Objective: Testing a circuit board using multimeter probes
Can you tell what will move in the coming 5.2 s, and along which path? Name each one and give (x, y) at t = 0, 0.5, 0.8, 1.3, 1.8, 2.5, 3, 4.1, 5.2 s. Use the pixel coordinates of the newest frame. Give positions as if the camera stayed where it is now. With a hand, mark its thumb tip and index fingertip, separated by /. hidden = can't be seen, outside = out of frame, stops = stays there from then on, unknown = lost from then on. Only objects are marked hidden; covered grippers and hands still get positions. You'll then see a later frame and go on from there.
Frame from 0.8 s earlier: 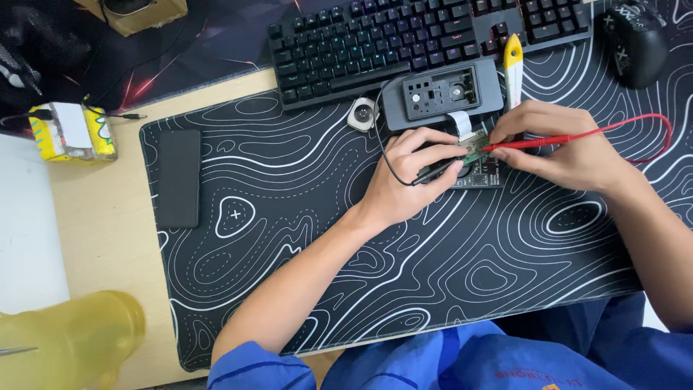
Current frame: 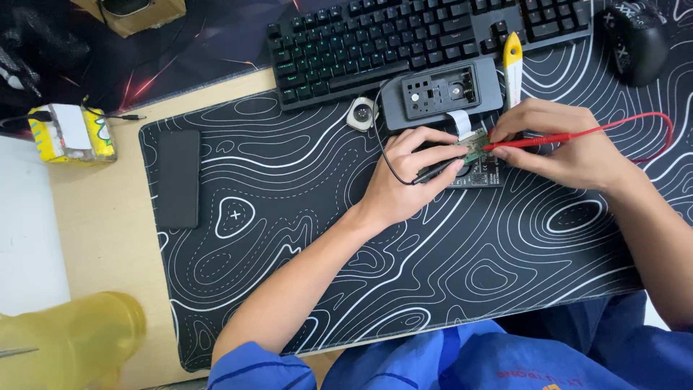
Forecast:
red multimeter probe: (531, 142) (650, 40) (628, 40) (647, 34) (647, 30) (640, 36) (633, 47) (531, 139) (537, 137)
black computer mouse: (636, 44) (624, 29) (637, 23) (624, 26) (619, 33) (615, 31) (619, 19) (636, 46) (636, 46)
right hand: (498, 158)/(492, 142) (629, 30)/(630, 7) (614, 30)/(619, 13) (634, 28)/(640, 4) (634, 25)/(637, 6) (625, 30)/(632, 7) (608, 39)/(607, 19) (496, 143)/(486, 140) (499, 137)/(495, 135)

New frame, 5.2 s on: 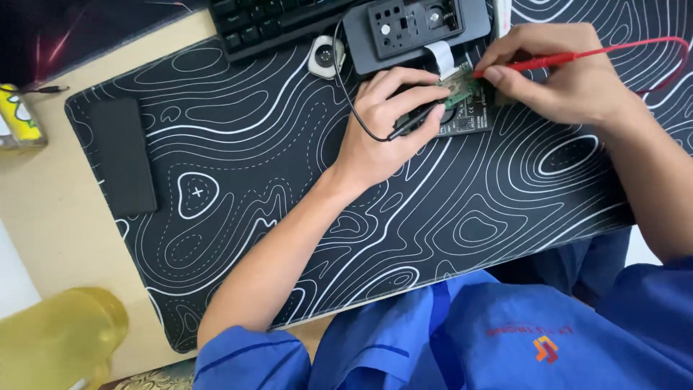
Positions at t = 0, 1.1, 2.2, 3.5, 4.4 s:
red multimeter probe: (531, 65) (528, 56) (532, 46) (520, 58) (522, 55)

